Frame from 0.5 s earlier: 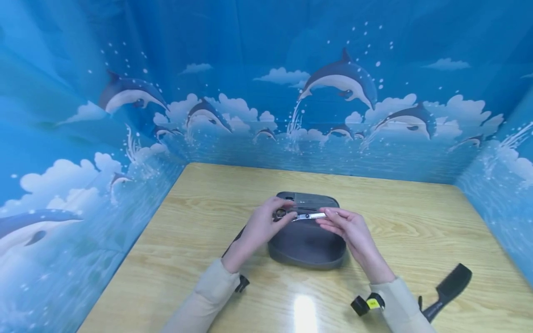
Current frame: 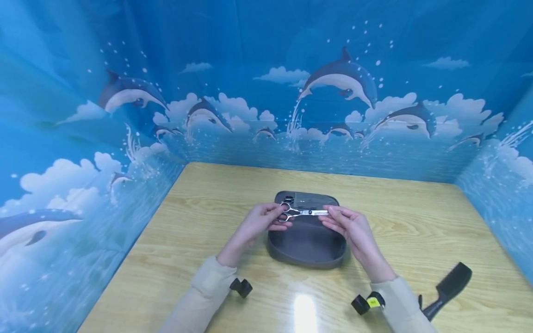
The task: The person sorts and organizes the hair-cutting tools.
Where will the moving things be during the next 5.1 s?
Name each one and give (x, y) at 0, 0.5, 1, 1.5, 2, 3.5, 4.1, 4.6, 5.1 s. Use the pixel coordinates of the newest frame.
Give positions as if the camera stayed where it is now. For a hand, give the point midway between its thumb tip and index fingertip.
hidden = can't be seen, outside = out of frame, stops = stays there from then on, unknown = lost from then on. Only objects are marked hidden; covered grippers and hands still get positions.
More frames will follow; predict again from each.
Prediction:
silver hair-cutting scissors: (303, 213) (301, 215) (295, 207) (281, 186) (268, 186) (276, 192) (283, 192) (288, 193) (289, 194)
left hand: (286, 211) (283, 210) (278, 203) (263, 183) (250, 182) (259, 189) (267, 191) (272, 194) (278, 194)
right hand: (326, 209) (321, 212) (314, 204) (306, 182) (292, 189) stops

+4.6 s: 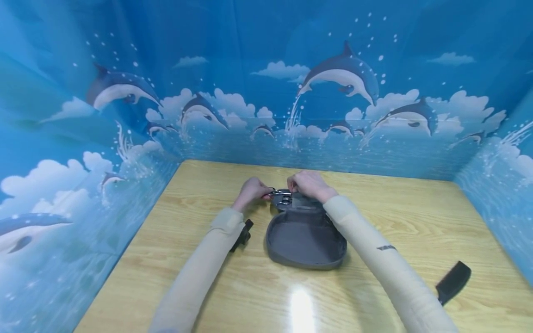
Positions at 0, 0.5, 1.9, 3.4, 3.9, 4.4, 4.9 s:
left hand: (270, 194) (276, 194) (280, 195) (278, 196) (279, 199) (276, 211) (276, 213)
right hand: (292, 189) (292, 189) (290, 192) (292, 193) (316, 190) (394, 228) (414, 281)

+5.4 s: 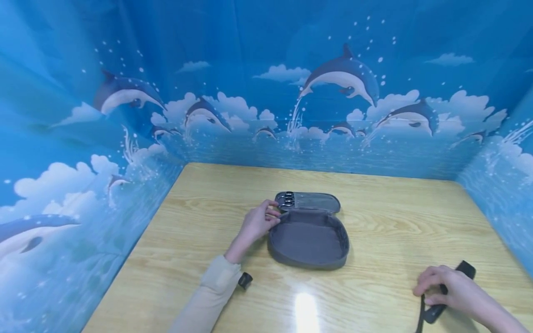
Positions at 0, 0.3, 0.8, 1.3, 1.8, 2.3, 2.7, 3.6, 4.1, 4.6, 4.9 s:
black hair clip: (421, 314) (397, 307) (389, 292) (365, 248) (321, 237) (313, 236) (309, 236) (306, 228) stops
left hand: (278, 213) (278, 213) (278, 212) (277, 206) (308, 222) (306, 237) (302, 238) (298, 228) stops
right hand: (420, 299) (417, 297) (407, 285) (386, 249) (344, 236) (330, 234) (326, 236) (337, 233) stops

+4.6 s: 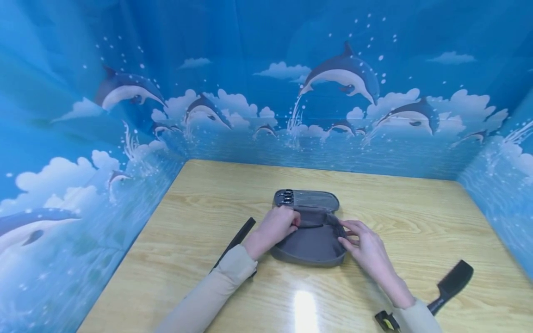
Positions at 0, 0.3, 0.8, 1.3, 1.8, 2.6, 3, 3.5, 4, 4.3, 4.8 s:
wide black handled comb: (450, 288) (450, 288) (450, 288) (450, 288) (450, 288) (450, 288) (444, 292) (441, 289) (439, 290) (433, 290) (413, 265)
left hand: (297, 227) (296, 227) (296, 226) (292, 216) (276, 216) stops

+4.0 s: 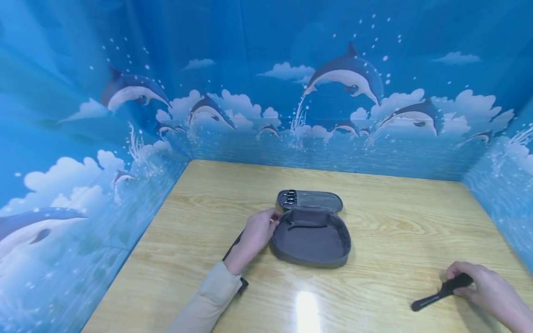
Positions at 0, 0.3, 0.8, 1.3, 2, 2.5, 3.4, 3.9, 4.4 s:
wide black handled comb: (445, 291) (439, 291) (419, 265) (374, 245) (321, 239) (317, 237) (313, 232) (312, 234) (312, 236)
left hand: (279, 220) (280, 220) (279, 218) (301, 220) (314, 246) (310, 244) (295, 233) (298, 238) (301, 239)
right hand: (451, 287) (447, 284) (430, 260) (386, 239) (333, 234) (327, 233) (349, 225) (345, 230) (345, 232)

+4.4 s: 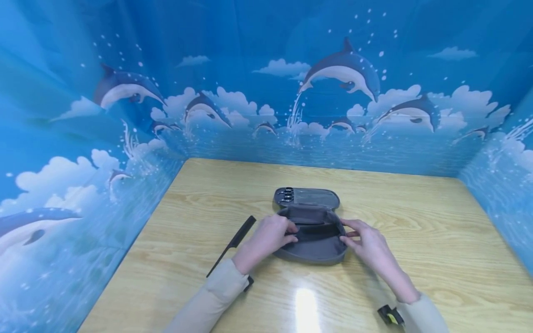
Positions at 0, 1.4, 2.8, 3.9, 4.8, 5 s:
thin black tail comb: (233, 243) (233, 243) hidden (231, 244) (227, 236) (225, 234)
left hand: (297, 237) (273, 229) (270, 226) (224, 251) (214, 252) (214, 244)
right hand: (341, 229) (283, 237) (286, 239) (347, 225) (343, 227) (342, 228)

